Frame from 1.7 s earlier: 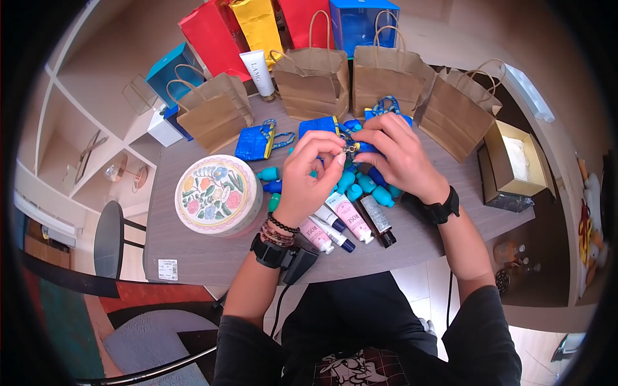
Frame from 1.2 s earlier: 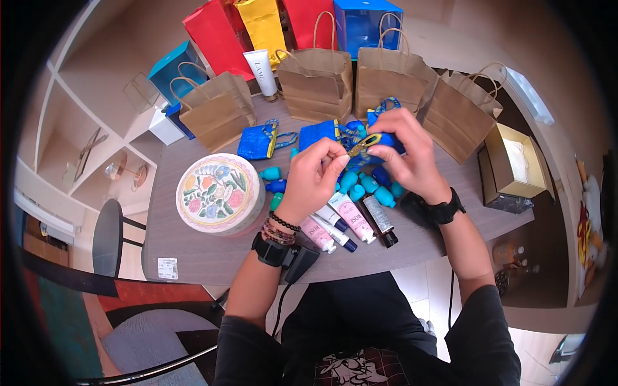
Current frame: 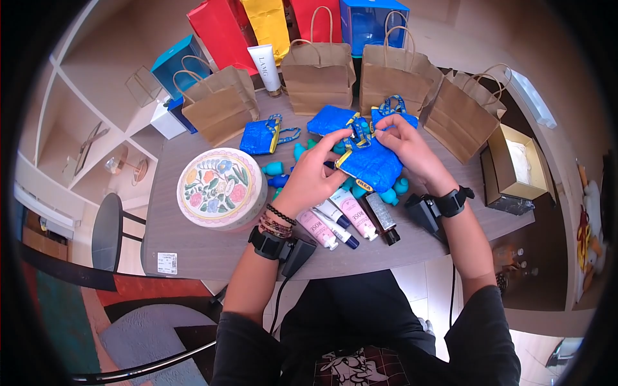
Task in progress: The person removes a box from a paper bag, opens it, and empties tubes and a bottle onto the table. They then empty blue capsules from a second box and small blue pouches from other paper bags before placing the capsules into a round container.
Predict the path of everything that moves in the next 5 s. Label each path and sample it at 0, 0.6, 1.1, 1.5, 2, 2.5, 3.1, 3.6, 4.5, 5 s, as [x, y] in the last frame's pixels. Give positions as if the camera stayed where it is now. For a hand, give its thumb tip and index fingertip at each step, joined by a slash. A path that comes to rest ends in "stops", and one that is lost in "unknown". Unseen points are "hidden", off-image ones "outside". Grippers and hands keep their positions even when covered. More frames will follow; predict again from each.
small blue zip pouch: [371, 164] [366, 141] [358, 135] [350, 126] [342, 125] [335, 118] [305, 106] [358, 135] [291, 106] [295, 114]
left hand: [350, 173]/[351, 133] [338, 154]/[336, 142] [334, 149]/[327, 152] [331, 142]/[323, 141] [332, 146]/[325, 131] [327, 134]/[327, 124] [296, 123]/[298, 115] [336, 149]/[329, 147] [283, 130]/[271, 122] [285, 136]/[270, 122]
right hand: [375, 132]/[377, 129] [385, 112]/[371, 130] [387, 111]/[374, 142] [372, 131]/[369, 135] [365, 144]/[362, 129] [364, 148]/[364, 144] [365, 143]/[363, 133] [372, 135]/[364, 132] [399, 122]/[412, 113] [401, 126]/[408, 106]

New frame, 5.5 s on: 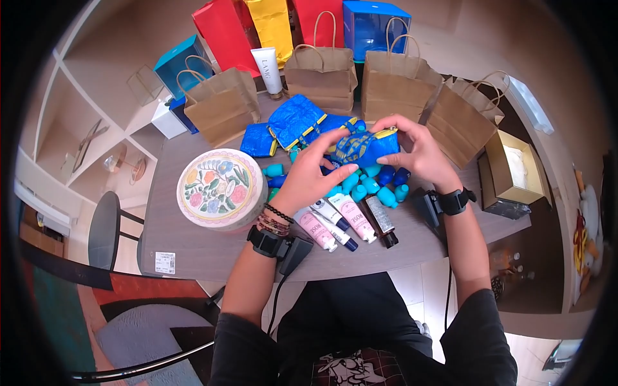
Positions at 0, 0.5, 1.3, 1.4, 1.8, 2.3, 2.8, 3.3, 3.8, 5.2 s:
small blue zip pouch: [369, 147] [364, 147] [367, 173] [368, 178] [367, 185] [372, 174] [374, 177] [377, 191] [379, 179] [388, 141]
left hand: [353, 168]/[347, 134] [343, 155]/[338, 139] [334, 149]/[332, 126] [343, 153]/[343, 126] [347, 163]/[350, 157] [340, 153]/[335, 154] [346, 161]/[346, 156] [354, 170]/[352, 171] [347, 165]/[347, 168] [346, 159]/[349, 167]
right hand: [382, 163]/[374, 131] [369, 158]/[362, 131] [374, 174]/[371, 159] [376, 178]/[371, 163] [374, 186]/[367, 171] [372, 151]/[372, 158] [375, 153]/[373, 159] [366, 164]/[369, 171] [376, 147]/[378, 162] [402, 112]/[397, 127]

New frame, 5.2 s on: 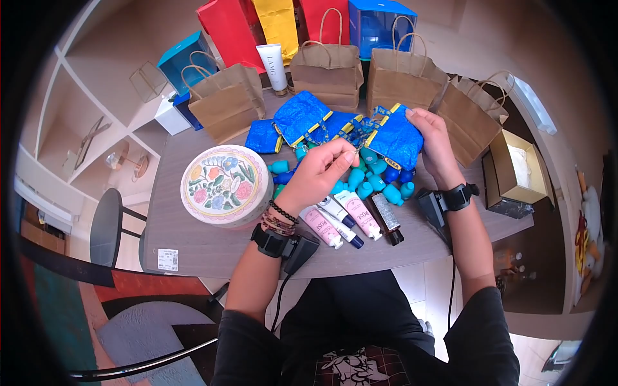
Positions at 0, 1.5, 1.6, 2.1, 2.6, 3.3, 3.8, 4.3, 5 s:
small blue zip pouch: [396, 138] [361, 124] [362, 123] [412, 83] [357, 135] [371, 119] [390, 97] [381, 104] [314, 108]
left hand: [353, 156]/[356, 164] [337, 142]/[326, 146] [335, 140]/[322, 148] [330, 139]/[326, 130] [347, 157]/[343, 142] [340, 142]/[337, 136] [348, 140]/[336, 125] [352, 133]/[334, 105] [307, 110]/[294, 103]
right hand: [409, 110]/[403, 125] [389, 129]/[379, 108] [385, 133]/[379, 112] [423, 101]/[416, 101] [376, 143]/[370, 139] [389, 129]/[382, 128] [406, 111]/[400, 116] [399, 114]/[392, 120] [389, 123]/[382, 127]

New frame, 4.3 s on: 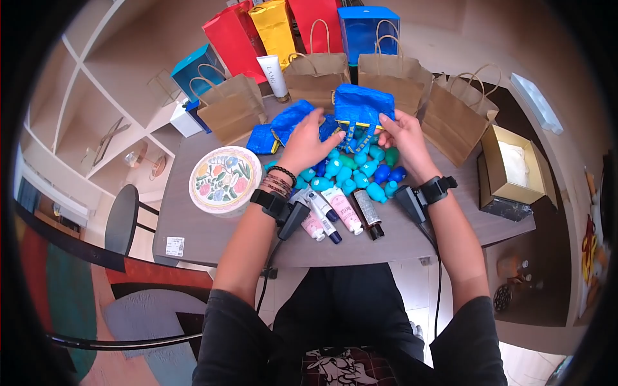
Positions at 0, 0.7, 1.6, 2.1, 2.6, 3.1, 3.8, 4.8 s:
small blue zip pouch: [364, 106] [303, 113] [291, 122] stops
round floral lid: [225, 179] [225, 179] [223, 177] [215, 184] [214, 183] [212, 181] [215, 181] [206, 178]
left hand: [338, 134]/[322, 109] [295, 114]/[285, 108] [200, 177]/[204, 184] [192, 174]/[200, 178] [190, 174]/[200, 179] [190, 175]/[200, 177] [194, 171]/[203, 175] [192, 169]/[200, 175]
right hand: [381, 115]/[376, 120] [371, 123]/[365, 128] [308, 127]/[315, 133] [240, 173]/[266, 172] [231, 168]/[255, 171] [229, 167]/[248, 171] [233, 172]/[253, 176] [220, 158]/[244, 161]

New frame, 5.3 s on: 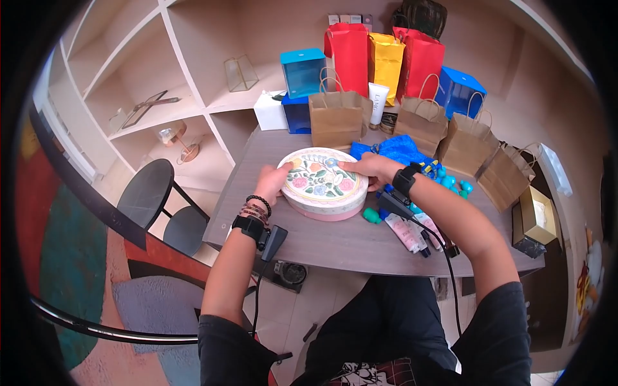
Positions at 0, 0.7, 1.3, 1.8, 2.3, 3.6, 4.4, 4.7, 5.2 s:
round floral lid: [323, 177] [320, 177] [319, 175] [318, 173] [315, 168] [238, 190] stops
round pink container: [324, 208] [326, 210] [326, 209] [321, 183] stops
handful of teal capsules: hidden hidden hidden hidden hidden [321, 190] [342, 179] stops
left hand: [292, 164]/[289, 172] [292, 161]/[285, 169] [291, 159]/[288, 168] [291, 157]/[285, 166] [283, 155]/[277, 166] [270, 174]/[253, 157] [351, 194]/[342, 160] [350, 194]/[346, 161] [345, 191]/[353, 167]
right hand: [338, 166]/[348, 174] [338, 163]/[351, 174] [336, 156]/[348, 168] [336, 155]/[343, 169] [333, 146]/[343, 157] [363, 157]/[366, 158] [466, 172]/[462, 176] [474, 171]/[471, 175] [472, 172]/[470, 177]

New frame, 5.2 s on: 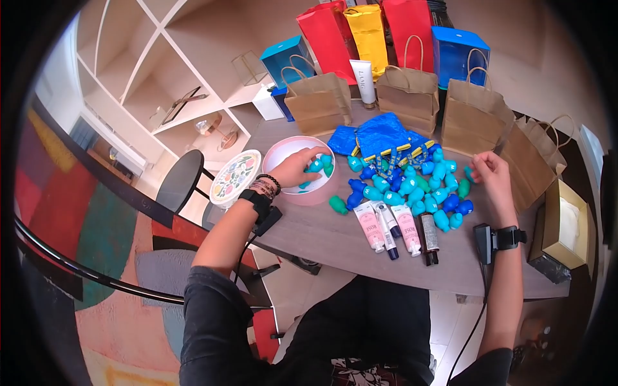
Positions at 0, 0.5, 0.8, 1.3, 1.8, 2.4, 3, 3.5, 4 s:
handful of teal capsules: [312, 169] [309, 173] [307, 174] [309, 182] [308, 188] [322, 162] [352, 173] [351, 180] [351, 180]
left hand: [318, 178]/[328, 153] [315, 176]/[322, 156] [308, 175]/[320, 154] [307, 196]/[326, 157] [305, 197]/[319, 181] [325, 170]/[336, 154] [350, 182]/[368, 166] [321, 180]/[328, 156] [327, 176]/[328, 159]

